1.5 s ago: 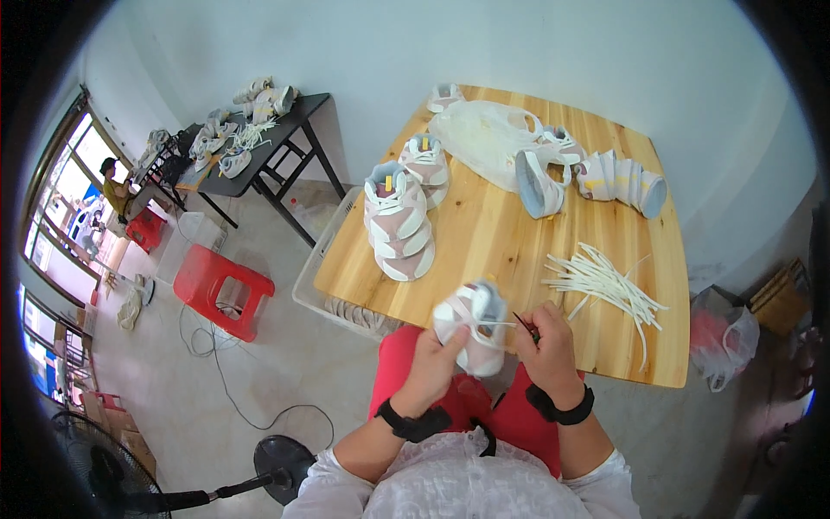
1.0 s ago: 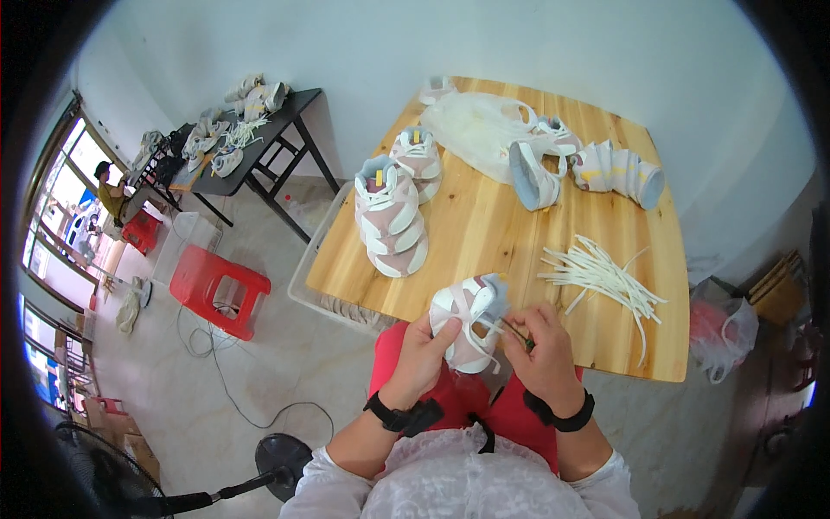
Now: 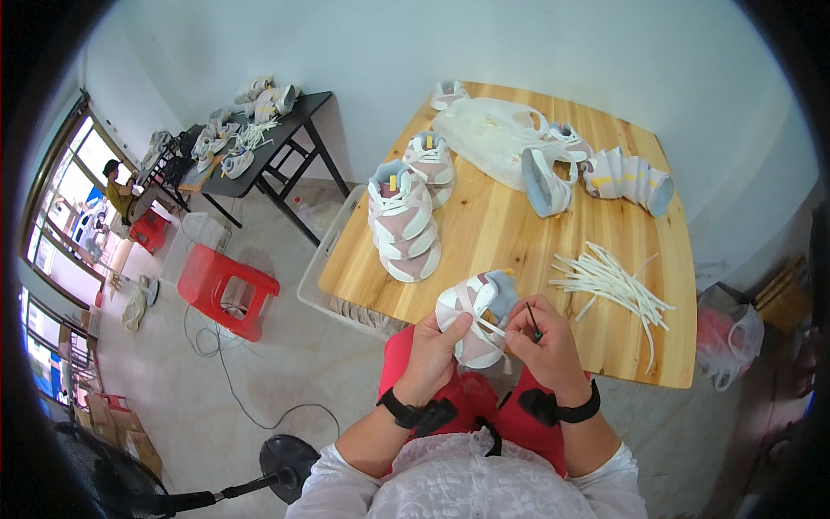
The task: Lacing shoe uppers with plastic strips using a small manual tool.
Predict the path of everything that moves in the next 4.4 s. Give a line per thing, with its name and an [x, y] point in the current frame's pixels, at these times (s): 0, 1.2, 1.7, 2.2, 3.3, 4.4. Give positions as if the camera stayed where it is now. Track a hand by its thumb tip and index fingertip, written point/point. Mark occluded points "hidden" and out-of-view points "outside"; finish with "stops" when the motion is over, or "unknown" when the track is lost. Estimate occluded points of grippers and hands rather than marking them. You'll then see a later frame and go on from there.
green-handled lacing tool: [534, 326] [537, 342] [508, 313] [505, 308] [572, 315] [503, 305]
white lace strip: [488, 331] [495, 326] [498, 344] [498, 349] [498, 337] [496, 350]
right hand: [513, 333]/[517, 330] [519, 332]/[524, 326] [498, 317]/[500, 310] [501, 312]/[504, 307] [554, 320]/[556, 320] [499, 313]/[504, 311]

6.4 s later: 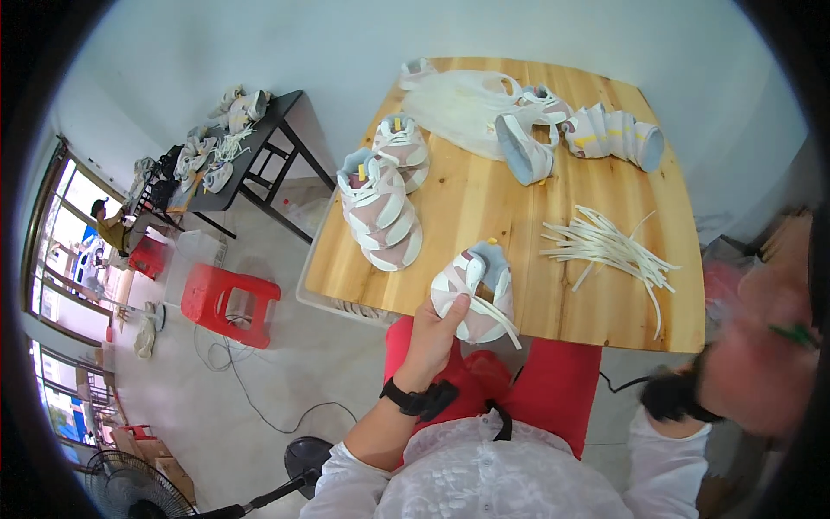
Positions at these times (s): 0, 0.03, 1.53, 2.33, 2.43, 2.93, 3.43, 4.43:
green-handled lacing tool: [794, 336] [758, 311] [529, 323] [523, 296] [532, 295] [524, 301] [520, 305] [524, 309]
left hand: [463, 297]/[466, 283] [461, 298]/[464, 284] [465, 293]/[464, 279] [466, 296]/[468, 283] [465, 295]/[466, 282] [485, 312]/[476, 282] [479, 308]/[482, 294] [488, 302]/[486, 286]
right hand: [712, 309]/[691, 286] [696, 297]/[675, 274] [514, 336]/[517, 341] [506, 305]/[508, 300] [514, 297]/[516, 296] [509, 307]/[512, 311] [507, 311]/[512, 315] [510, 315]/[515, 316]

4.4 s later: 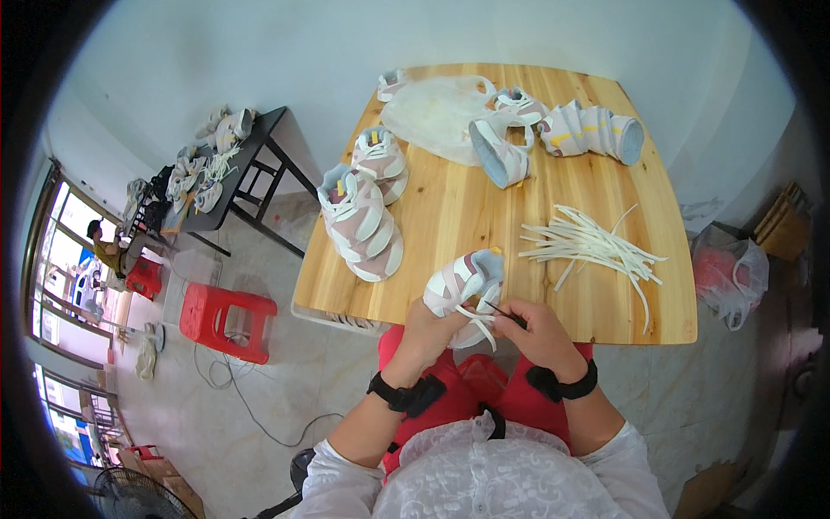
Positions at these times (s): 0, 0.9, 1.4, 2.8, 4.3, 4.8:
green-handled lacing tool: [508, 315] [512, 306] [508, 302] [487, 310] [515, 298] [490, 327]
right hand: [495, 322]/[500, 323] [494, 313]/[493, 313] [491, 311]/[491, 308] [483, 314]/[489, 307] [517, 305]/[515, 302] [502, 338]/[498, 327]

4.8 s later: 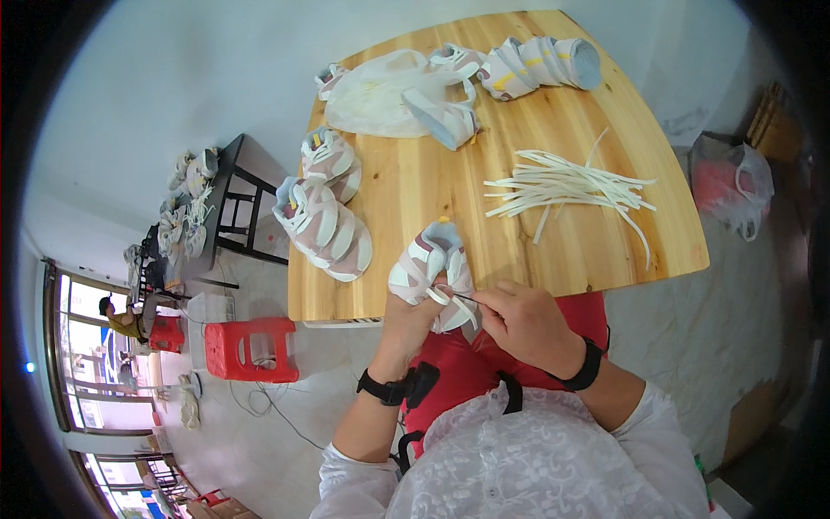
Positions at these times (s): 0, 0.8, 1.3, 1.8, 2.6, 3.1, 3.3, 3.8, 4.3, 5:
white and pink shoe upper: [433, 271] [430, 272] [430, 272] [430, 271] [434, 276] [431, 276] [430, 274] [431, 266] [434, 272] [447, 283]
green-handled lacing tool: [472, 300] [467, 299] [469, 298] [467, 298] [472, 294] [463, 291] [464, 287] [473, 282] [486, 275] [469, 292]
white lace strip: [447, 297] [446, 301] [448, 301] [446, 302] [455, 306] [454, 303] [455, 300] [455, 294] [452, 308] [459, 316]
left hand: [447, 292]/[437, 265] [445, 292]/[434, 267] [446, 292]/[437, 268] [447, 292]/[435, 270] [453, 297]/[447, 281] [454, 292]/[448, 278] [454, 289]/[449, 276] [454, 286]/[450, 271] [451, 300]/[449, 279] [457, 307]/[443, 281]
right hand: [487, 308]/[480, 298] [482, 312]/[482, 306] [485, 314]/[487, 307] [484, 312]/[484, 307] [481, 303]/[473, 306] [477, 307]/[470, 303] [476, 295]/[473, 293] [475, 298]/[477, 292] [493, 281]/[486, 271] [479, 294]/[474, 286]

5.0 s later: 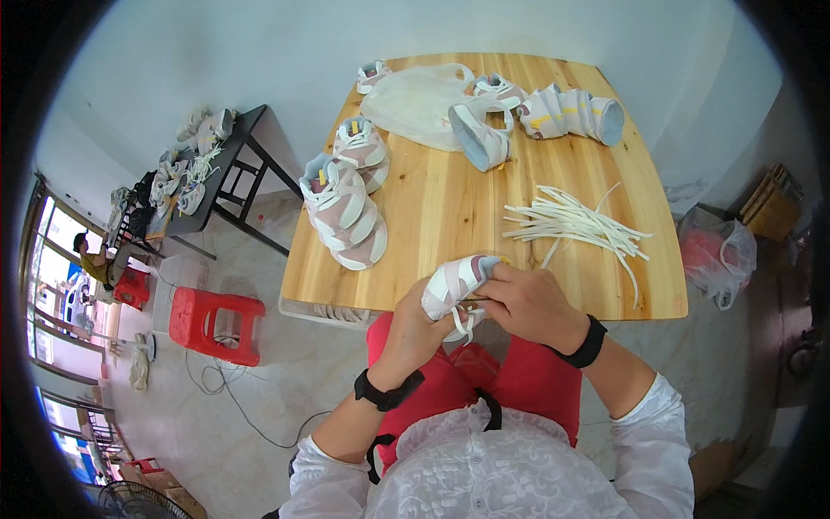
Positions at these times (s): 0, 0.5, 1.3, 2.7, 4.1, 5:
white and pink shoe upper: [458, 288] [463, 286] [462, 282] [440, 283] [437, 286] [425, 292]
green-handled lacing tool: [479, 300] [477, 294] [518, 260] [490, 321] [486, 330] [474, 320]
white lace strip: [462, 322] [471, 317] [469, 308] [459, 306] [451, 303] [439, 309]
left hand: [462, 313]/[452, 287] [474, 312]/[460, 282] [477, 325]/[467, 281] [455, 316]/[448, 288] [438, 304]/[434, 280] [436, 310]/[424, 292]
right hand: [488, 303]/[484, 295] [486, 302]/[498, 299] [511, 263]/[520, 256] [475, 318]/[479, 302] [471, 327]/[477, 316] [463, 321]/[460, 311]

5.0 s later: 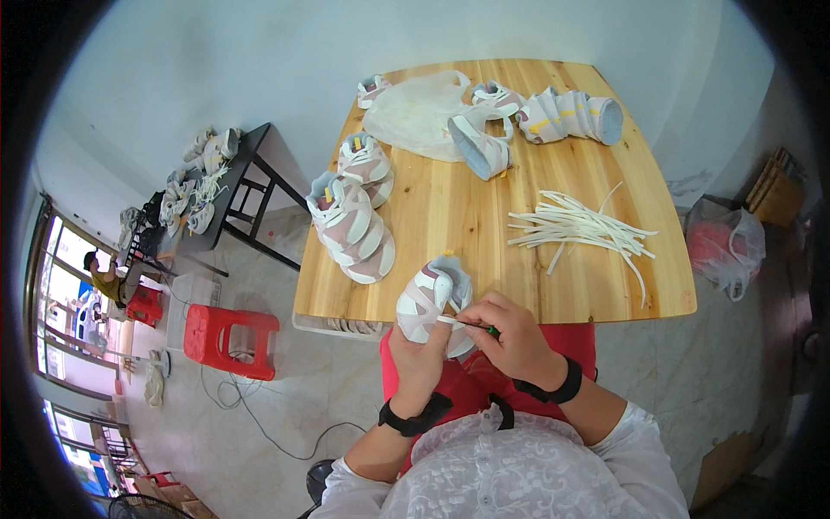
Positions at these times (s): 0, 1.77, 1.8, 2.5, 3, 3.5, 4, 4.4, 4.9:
white and pink shoe upper: [434, 302] [449, 326] [448, 322] [451, 319] [449, 321] [444, 317] [457, 329] [448, 319] [435, 309]
green-handled lacing tool: [482, 328] [491, 314] [494, 312] [482, 329] [493, 311] [508, 331] [515, 292] [474, 322] [487, 314]
white lace strip: [449, 319] [463, 339] [463, 334] [463, 334] [467, 336] [469, 332] [483, 291] [469, 294] [475, 301]
left hand: [445, 320]/[433, 303] [456, 344]/[453, 323] [453, 344]/[450, 323] [455, 343]/[450, 319] [449, 339]/[434, 305] [448, 343]/[427, 304] [457, 353]/[451, 315] [451, 342]/[437, 307] [427, 321]/[413, 301]
right hand: [473, 330]/[469, 320] [483, 327]/[491, 328] [486, 327]/[493, 328] [473, 338]/[476, 319] [474, 321]/[474, 313] [492, 336]/[495, 319] [496, 292]/[501, 281] [468, 326]/[468, 313] [460, 322]/[459, 311]

